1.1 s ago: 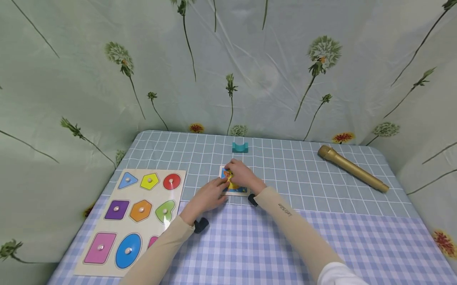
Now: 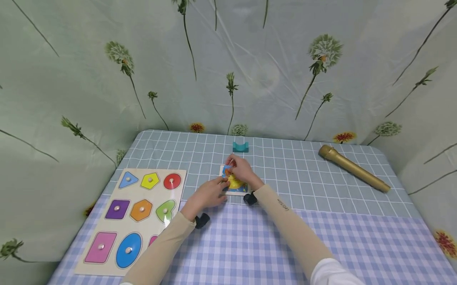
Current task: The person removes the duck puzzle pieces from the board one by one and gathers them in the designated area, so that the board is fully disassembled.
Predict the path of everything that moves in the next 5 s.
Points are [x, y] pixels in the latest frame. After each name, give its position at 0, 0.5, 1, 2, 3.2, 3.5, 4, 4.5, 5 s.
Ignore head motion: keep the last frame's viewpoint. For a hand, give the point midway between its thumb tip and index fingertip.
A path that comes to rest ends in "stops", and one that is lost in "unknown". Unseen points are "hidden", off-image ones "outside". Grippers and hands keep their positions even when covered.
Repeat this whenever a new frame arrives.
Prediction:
blue puzzle piece with orange beak: [228, 169] [258, 170] [267, 171] stops
duck head puzzle piece: [235, 172] [235, 172] [235, 172] [235, 172] [277, 168] [278, 171] stops
left hand: [226, 191] [226, 191] [228, 188] [232, 191] [233, 192] [233, 191] [233, 190] [237, 189] [237, 189]
right hand: [226, 167] [258, 166] [268, 168] [232, 173] [278, 165] [281, 168] [278, 168] [241, 174] [240, 174]

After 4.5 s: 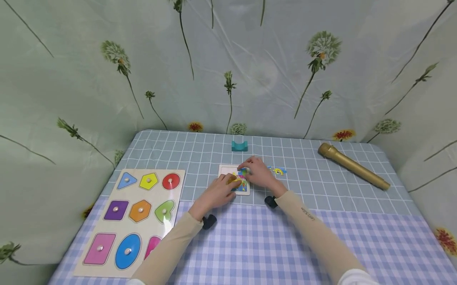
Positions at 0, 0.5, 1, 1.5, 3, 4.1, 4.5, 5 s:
blue and green corner puzzle piece: [243, 171] [243, 171] [246, 168] [286, 164] [291, 172] stops
pink and yellow duck tail puzzle piece: [243, 179] [243, 179] [243, 179] [243, 179] [243, 179] [243, 178] [265, 177] [291, 182]
right hand: [240, 173] [239, 173] [244, 167] [284, 163] [261, 172] [241, 176] [266, 174] [292, 180]

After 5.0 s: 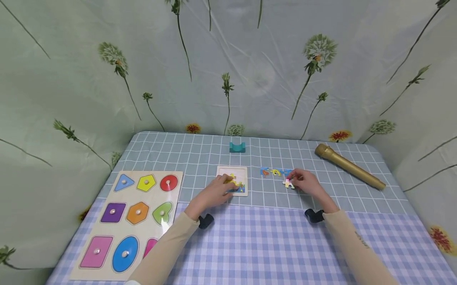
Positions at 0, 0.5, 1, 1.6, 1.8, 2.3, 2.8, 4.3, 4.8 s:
yellow duck body puzzle piece: [232, 179] [232, 179] [232, 179] [231, 180] [231, 180] [235, 177] [275, 179] [278, 182] [278, 182]
left hand: [234, 192] [233, 192] [224, 192] [223, 193] [224, 193] [224, 193] [224, 192] [218, 194] [218, 194]
right hand: [289, 181] [290, 182] [259, 175] [233, 181] [232, 180] [235, 173] [275, 175] [237, 178] [224, 180]

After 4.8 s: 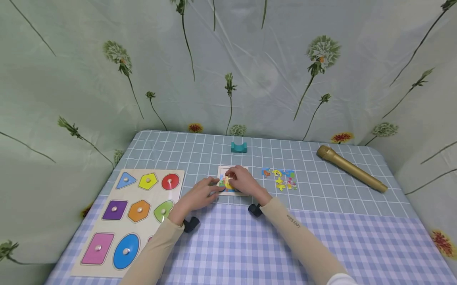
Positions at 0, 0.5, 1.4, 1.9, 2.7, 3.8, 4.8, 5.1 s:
blue and yellow duck chest puzzle piece: [226, 180] [235, 179] [267, 182] stops
blue water corner puzzle piece: [242, 189] [242, 189] [242, 189] [242, 189] [241, 188] [293, 195] stops
right hand: [226, 179] [235, 175] [267, 180] [249, 182] [240, 186] [293, 191] [269, 187] [239, 188]

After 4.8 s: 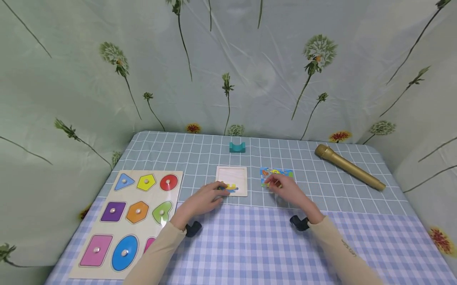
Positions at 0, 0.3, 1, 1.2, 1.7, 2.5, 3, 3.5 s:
yellow and blue duck belly puzzle piece: [232, 188] [232, 188] [236, 186] [250, 188] [277, 194] stops
left hand: [224, 198] [220, 196] [218, 196] [218, 197] [218, 197] [219, 197] [216, 198] [212, 201]
right hand: [267, 186] [237, 188] [238, 184] [252, 185] [279, 191] [273, 190] [226, 186] [222, 187]

